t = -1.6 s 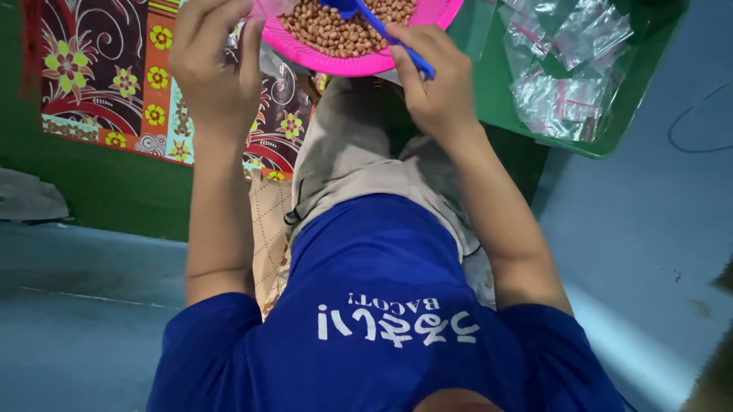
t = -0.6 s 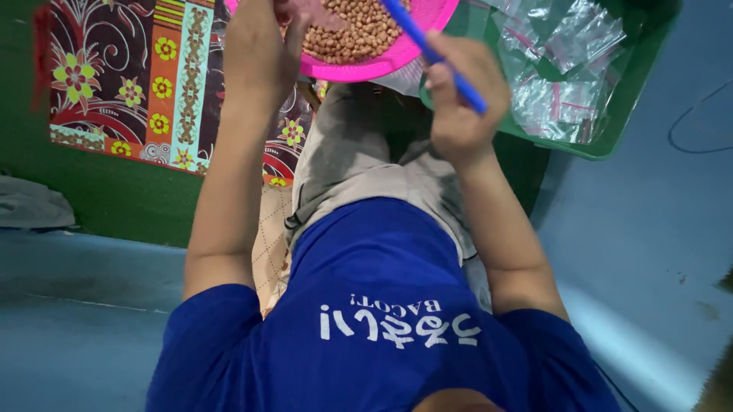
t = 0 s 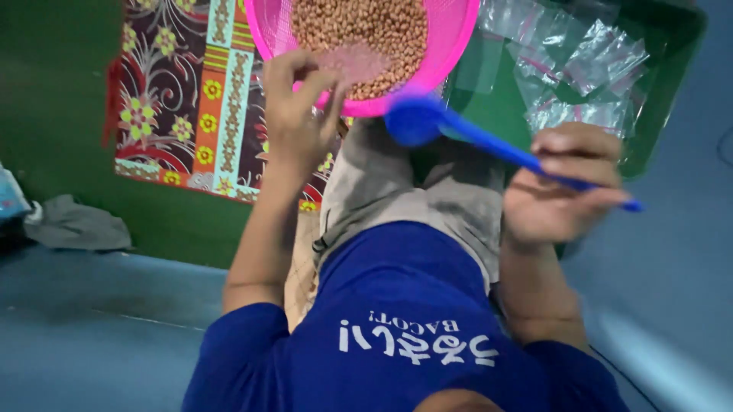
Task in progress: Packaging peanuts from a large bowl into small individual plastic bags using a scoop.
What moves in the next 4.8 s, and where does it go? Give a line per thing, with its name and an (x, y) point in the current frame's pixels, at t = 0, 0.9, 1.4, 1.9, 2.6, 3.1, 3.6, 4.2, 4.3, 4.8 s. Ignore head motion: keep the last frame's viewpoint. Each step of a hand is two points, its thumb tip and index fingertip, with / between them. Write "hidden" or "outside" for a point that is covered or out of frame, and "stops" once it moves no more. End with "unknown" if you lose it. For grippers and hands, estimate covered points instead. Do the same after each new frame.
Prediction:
blue plastic scoop: (498, 149) (459, 186) (491, 170) (530, 160) (568, 149) (566, 149) (592, 165) (493, 216) (484, 218) (482, 208)
small clear zip bag: (349, 64) (415, 177) (431, 171) hidden hidden hidden hidden hidden hidden hidden
small clear zip bag: hidden hidden hidden hidden hidden (538, 85) (533, 105) (441, 198) (440, 198) (430, 179)
left hand: (344, 85)/(337, 78) (412, 176)/(417, 173) (419, 186)/(420, 164) (415, 200)/(421, 183) (412, 210)/(420, 196) (413, 213)/(417, 196) (412, 215)/(415, 199) (435, 209)/(443, 170) (433, 200)/(439, 185) (416, 178)/(414, 172)
right hand: (619, 203)/(549, 171) (421, 176)/(423, 170) (460, 158)/(461, 165) outside (496, 119)/(511, 107) (521, 113)/(518, 106) (547, 113)/(553, 112) (463, 205)/(457, 200) (453, 207)/(446, 203) (444, 190)/(442, 181)

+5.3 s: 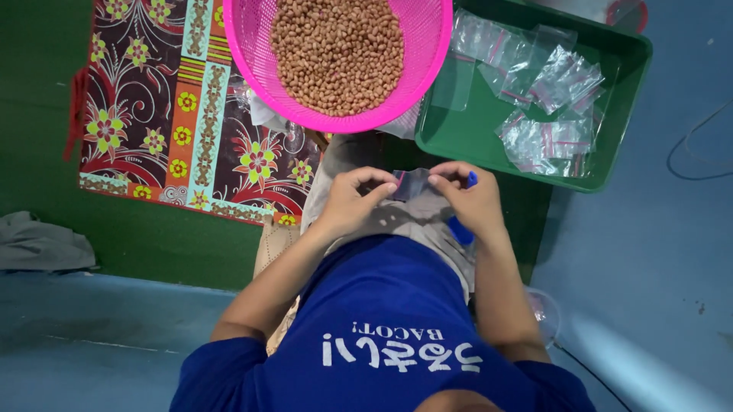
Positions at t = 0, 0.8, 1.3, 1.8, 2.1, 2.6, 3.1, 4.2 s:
blue plastic scoop: (464, 213) (442, 196) (465, 211) (467, 220) (474, 221) (465, 98) (385, 81) (387, 82)
small clear zip bag: (415, 187) (399, 195) (405, 197) (406, 208) (404, 213) (302, 86) (280, 65) (292, 63)
left hand: (395, 187)/(395, 180) (402, 211)/(397, 203) (396, 199)/(391, 198) (394, 208)/(402, 209) (386, 212)/(388, 214) (277, 123)/(271, 106) (258, 77)/(250, 68) (290, 73)/(270, 58)
right hand: (432, 182)/(435, 172) (401, 207)/(402, 198) (412, 201)/(416, 200) (414, 213)/(419, 213) (419, 214)/(420, 211) (579, 102)/(514, 85) (378, 86)/(376, 63) (399, 101)/(391, 75)

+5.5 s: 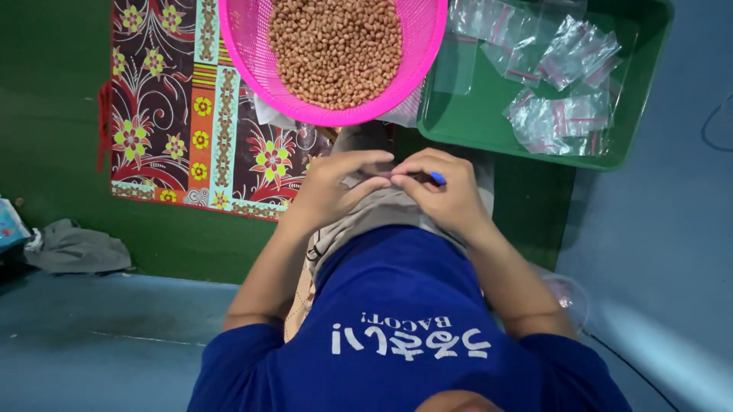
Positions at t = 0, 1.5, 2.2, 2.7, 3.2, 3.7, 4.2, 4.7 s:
blue plastic scoop: (436, 179) (527, 119) (522, 122) (506, 193) (479, 201) (479, 190) (455, 187) (471, 205)
small clear zip bag: (454, 65) (454, 65) (463, 74) (439, 168) (422, 175) (423, 167) (411, 194) (416, 197)
left hand: (388, 181)/(390, 165) (383, 199)/(385, 192) (398, 206)/(403, 198) (423, 203)/(419, 145) (411, 182)/(411, 175) (406, 179)/(406, 173) (410, 199)/(407, 195) (395, 199)/(412, 192)
right hand: (394, 179)/(395, 173) (451, 88)/(479, 57) (463, 103)/(462, 103) (471, 178)/(468, 173) (447, 179)/(444, 171) (437, 180)/(452, 175) (411, 199)/(414, 191) (423, 197)/(429, 197)

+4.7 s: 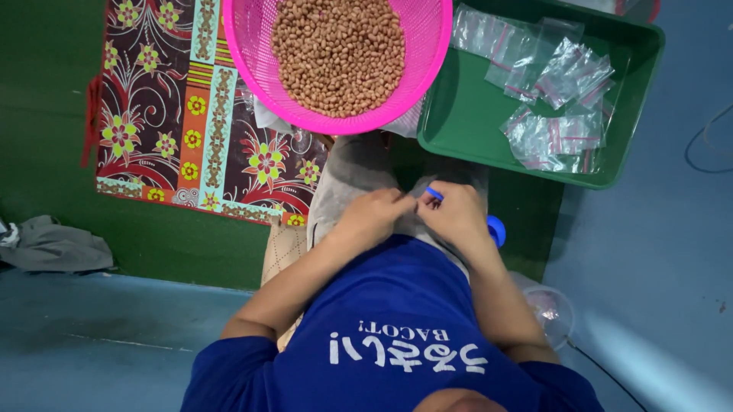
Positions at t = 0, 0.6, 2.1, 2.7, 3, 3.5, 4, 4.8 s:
blue plastic scoop: (467, 215) (544, 224) (398, 81) (380, 83) (402, 94) (421, 121) (447, 184) (449, 196)
small clear zip bag: (415, 206) (338, 134) (282, 84) (283, 87) (302, 82) (308, 85) (399, 191) (395, 198)
left hand: (393, 207)/(409, 200) (312, 159)/(319, 146) (271, 101)/(267, 94) (276, 105)/(270, 92) (299, 90)/(266, 68) (305, 100)/(295, 91) (398, 190)/(395, 186) (391, 189)/(392, 190)
right hand: (420, 205)/(426, 206) (652, 219)/(589, 191) (415, 95)/(408, 77) (416, 95)/(406, 81) (423, 117)/(415, 94) (482, 189)/(463, 160) (404, 189)/(407, 171) (402, 190)/(405, 192)

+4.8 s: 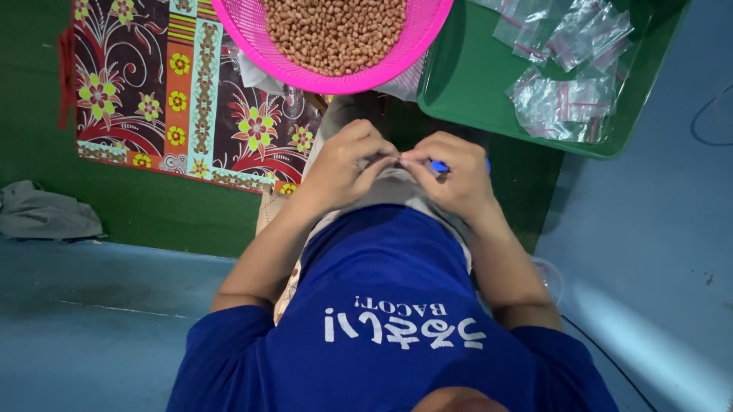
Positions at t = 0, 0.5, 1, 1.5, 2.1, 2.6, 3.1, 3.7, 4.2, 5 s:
blue plastic scoop: (456, 167) (609, 139) (610, 79) (564, 103) (564, 106) (470, 165) (458, 164) (441, 188) (455, 168) (442, 165)
small clear zip bag: hidden hidden hidden hidden (505, 46) (419, 160) (403, 161) (415, 150) (406, 170) (408, 181)
left hand: (394, 158)/(395, 159) (391, 165)/(393, 148) (395, 185)/(401, 169) (398, 191)/(404, 175) (394, 180)/(401, 157) (408, 180)/(407, 175) (399, 166)/(401, 148) (396, 172)/(394, 170) (393, 170)/(389, 169) (380, 178)/(385, 183)
right hand: (406, 159)/(408, 162) (702, 185)/(706, 156) outside (510, 66)/(522, 32) (519, 46)/(518, 45) (422, 174)/(421, 155) (420, 160)/(419, 156) (402, 175)/(413, 164) (412, 171)/(415, 165) (426, 173)/(423, 170)

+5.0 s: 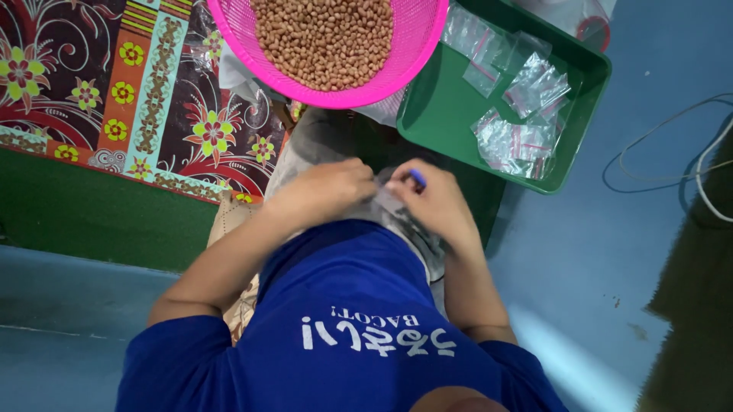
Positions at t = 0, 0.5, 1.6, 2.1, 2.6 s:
blue plastic scoop: (419, 181) (445, 117) (382, 60) (379, 84) (457, 144)
small clear zip bag: (387, 192) (285, 38) hidden hidden (312, 56)
left hand: (361, 187)/(365, 192) (248, 61)/(243, 50) unknown
right hand: (404, 187)/(401, 184) (526, 141)/(495, 122) (408, 73)/(401, 58) (389, 108)/(387, 88) (521, 159)/(488, 147)

